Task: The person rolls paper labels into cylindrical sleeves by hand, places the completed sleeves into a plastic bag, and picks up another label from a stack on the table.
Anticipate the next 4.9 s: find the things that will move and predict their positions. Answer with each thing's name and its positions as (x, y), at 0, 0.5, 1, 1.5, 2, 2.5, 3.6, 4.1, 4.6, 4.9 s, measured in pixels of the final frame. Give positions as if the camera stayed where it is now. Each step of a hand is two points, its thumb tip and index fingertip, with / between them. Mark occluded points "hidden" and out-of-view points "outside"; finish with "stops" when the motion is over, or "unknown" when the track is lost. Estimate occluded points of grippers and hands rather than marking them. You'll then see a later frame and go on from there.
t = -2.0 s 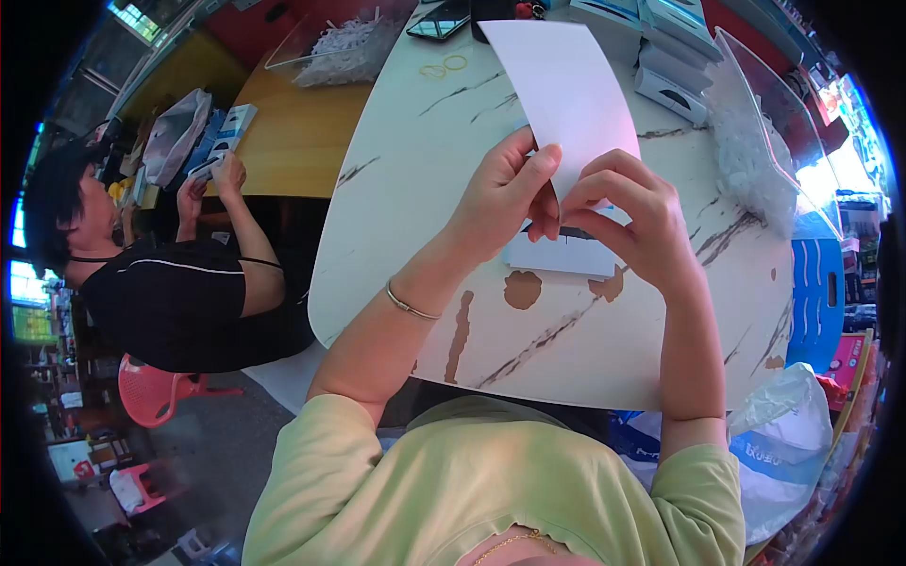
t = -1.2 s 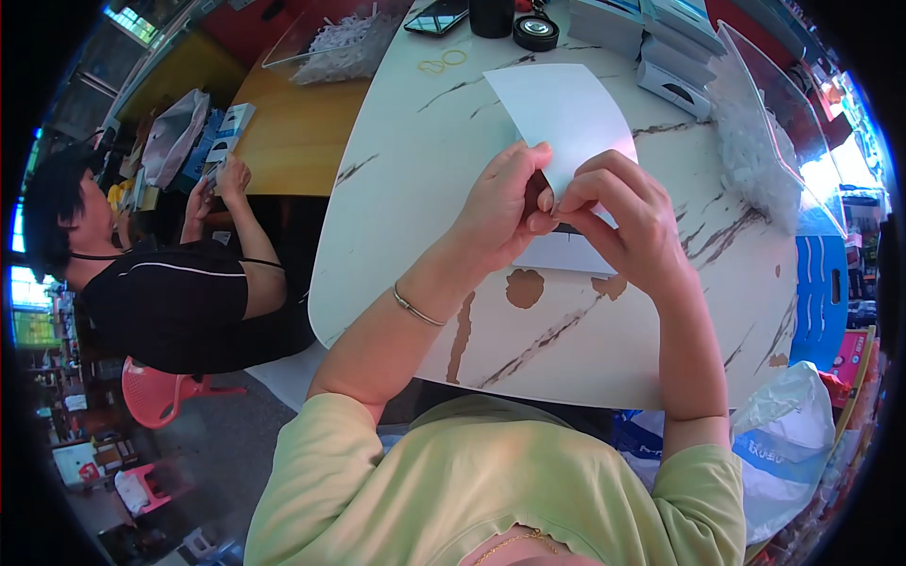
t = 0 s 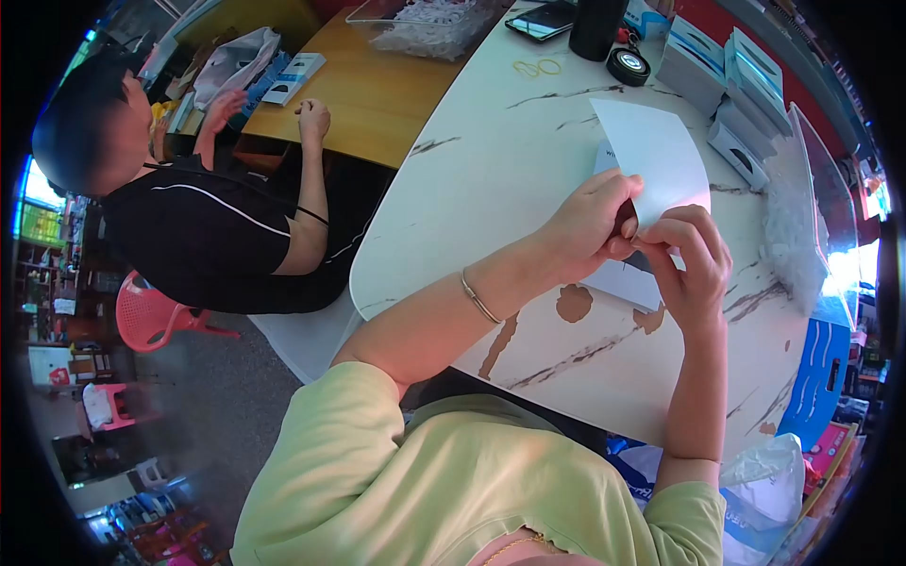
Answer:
umbrella-print paper label: (657, 163) (648, 164) (661, 169) (669, 167) (671, 195) (690, 192) (650, 308) (655, 281) (677, 287) (678, 290)
left hand: (636, 180)/(641, 202) (640, 185)/(638, 207) (635, 176)/(638, 201) (647, 186)/(648, 214) (641, 189)/(649, 211) (642, 187)/(664, 190) (630, 298)/(649, 263) (623, 284)/(655, 257) (638, 283)/(657, 256) (636, 303)/(661, 255)
right hand: (642, 234)/(652, 232) (643, 238)/(654, 233) (662, 246)/(672, 233) (645, 249)/(657, 245) (707, 241)/(708, 243) (845, 233)/(863, 204) (671, 343)/(685, 336) (687, 309)/(700, 284) (702, 307)/(716, 288) (707, 308)/(717, 291)

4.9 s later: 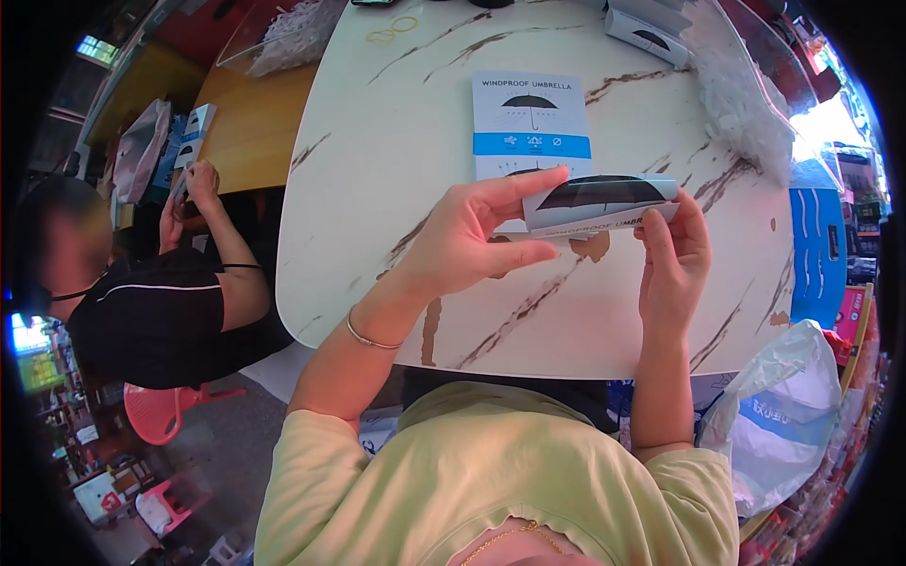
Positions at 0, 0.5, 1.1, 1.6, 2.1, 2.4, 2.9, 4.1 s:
left hand: (547, 238)/(561, 171) (537, 237)/(562, 168) (545, 235)/(564, 178) (541, 232)/(565, 174) (540, 231)/(566, 173) (539, 231)/(562, 175) (531, 230)/(552, 176) (524, 220)/(546, 172)
right hand: (649, 214)/(657, 188) (643, 216)/(658, 187) (643, 215)/(658, 190) (642, 214)/(657, 189) (641, 216)/(657, 190) (641, 215)/(656, 187) (643, 214)/(650, 191) (632, 211)/(647, 207)

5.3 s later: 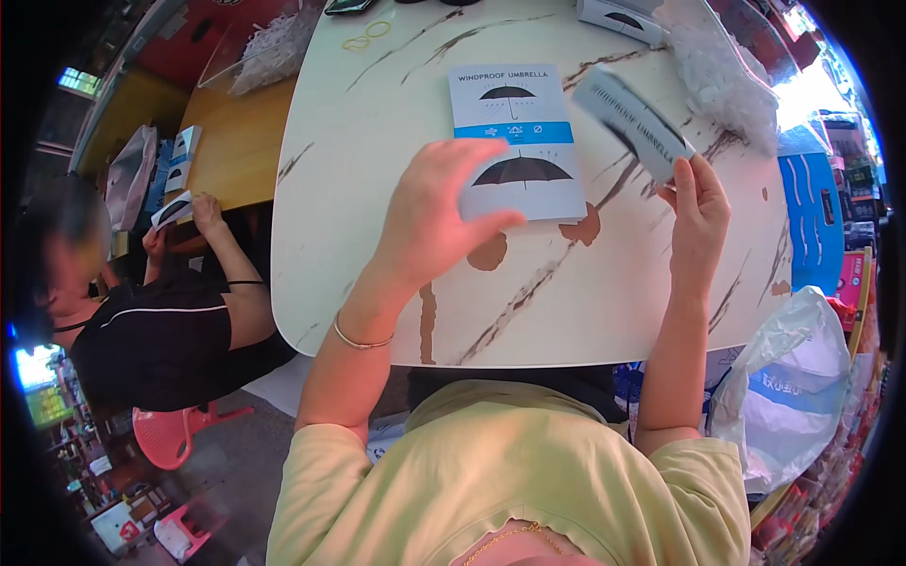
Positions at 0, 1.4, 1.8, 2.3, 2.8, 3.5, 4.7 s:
umbrella-print paper label: (633, 123) (672, 91) stops
umbrella-print paper label: (515, 136) (528, 112) (517, 132) (546, 148) (553, 151) (545, 159) (527, 181)
left hand: (514, 206)/(504, 146) (515, 195)/(519, 164) (522, 203)/(531, 213) (539, 214)/(541, 243) (537, 222)/(538, 255) (521, 213)/(531, 237) (461, 154)/(485, 130)
right hand: (681, 162)/(674, 151) (632, 189)/(645, 162) (609, 200)/(624, 175) (536, 268)/(535, 261) (532, 272)/(537, 264) (574, 241)/(586, 237) (611, 225)/(593, 216)

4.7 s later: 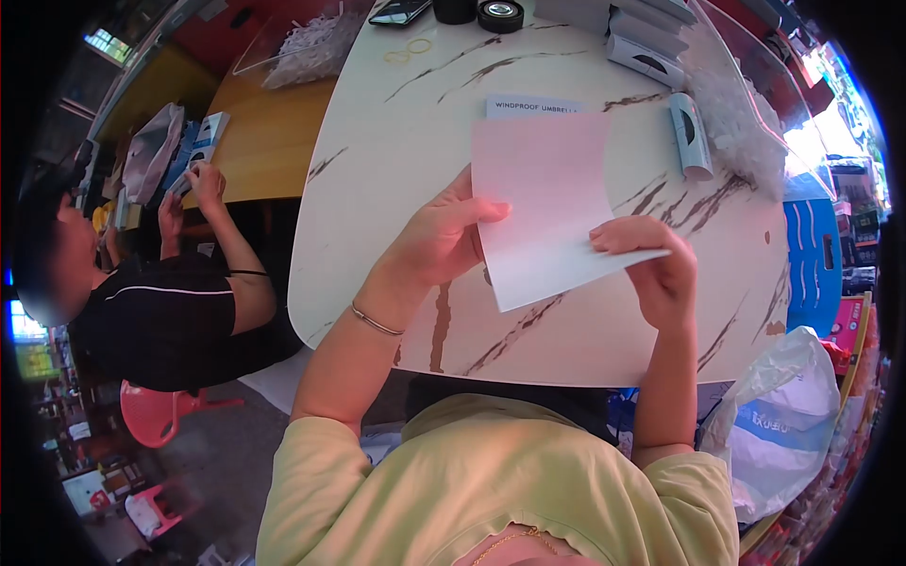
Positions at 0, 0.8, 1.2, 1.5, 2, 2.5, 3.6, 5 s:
umbrella-print paper label: (549, 209) (556, 210) (560, 215) (558, 218) (580, 200) stops
left hand: (496, 179)/(518, 158) (517, 221)/(546, 173) (525, 224)/(551, 191) (527, 230)/(553, 202) (536, 224)/(531, 180) (529, 219)/(527, 183) stops
right hand: (622, 257)/(608, 247) (612, 218)/(625, 178) (595, 218)/(606, 189) (599, 219)/(604, 202) (619, 206)/(627, 193) (620, 207)/(630, 192) (626, 206)/(630, 192) (630, 207)/(631, 200)

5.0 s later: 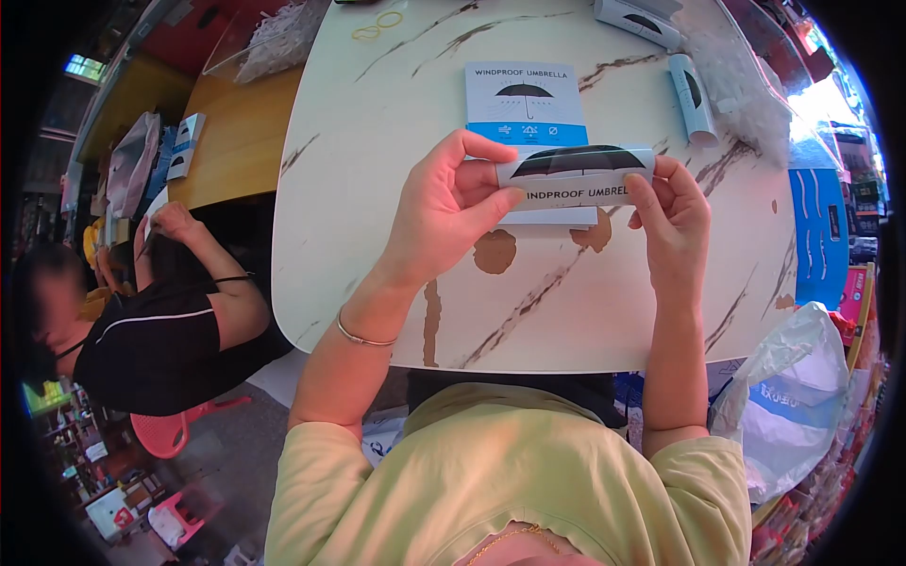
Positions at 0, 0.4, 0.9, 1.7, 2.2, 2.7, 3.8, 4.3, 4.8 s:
umbrella-print paper label: (575, 177) (573, 174) (596, 177) (577, 182) (640, 118) (676, 98) stops
umbrella-print paper label: (527, 133) (527, 133) (527, 133) (527, 133) (527, 133) (540, 120) (575, 125) (579, 142) (573, 147)
left hand: (514, 192)/(507, 160) (512, 191)/(504, 158) (542, 216)/(530, 182) (511, 168)/(508, 155) (521, 222)/(521, 165) (460, 157)/(469, 155) (534, 197)/(536, 198) (538, 210)/(558, 181) (532, 213)/(554, 202)
right hand: (632, 177)/(633, 169) (629, 175)/(633, 169) (576, 200)/(657, 126) (661, 170)/(649, 139) (686, 156)/(697, 135) (654, 169)/(677, 132) (561, 240)/(566, 226) (542, 260)/(547, 253) (537, 267)/(543, 255)

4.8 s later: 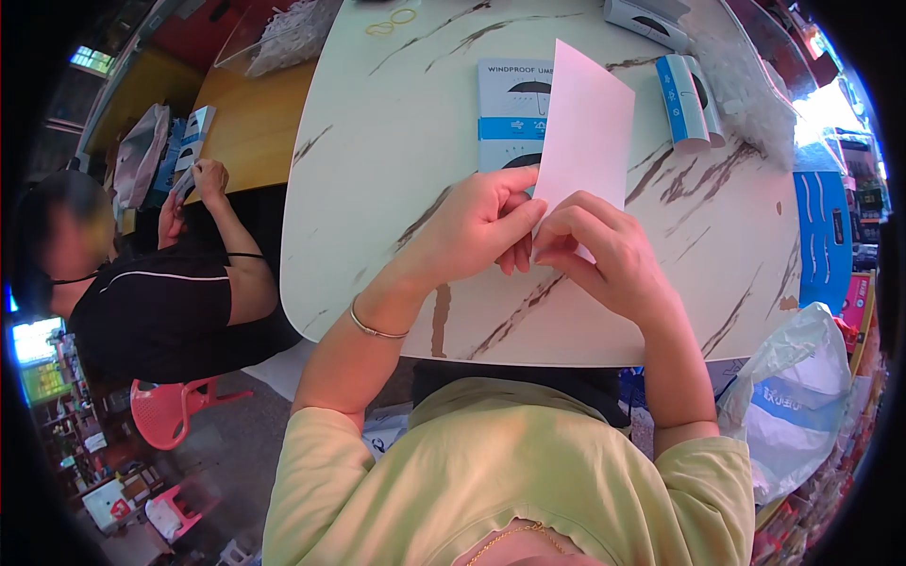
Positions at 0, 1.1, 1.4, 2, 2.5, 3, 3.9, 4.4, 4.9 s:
umbrella-print paper label: (585, 141) (561, 105) (572, 123) (554, 196) (545, 172) (571, 151) (580, 145) stops
left hand: (545, 204)/(566, 194) (509, 156)/(512, 117) (507, 171)/(522, 130) (494, 161)/(533, 139) (517, 196)/(538, 134) (507, 162)/(514, 125) (518, 175)/(511, 103) (516, 171)/(519, 117) (516, 171)/(521, 119)

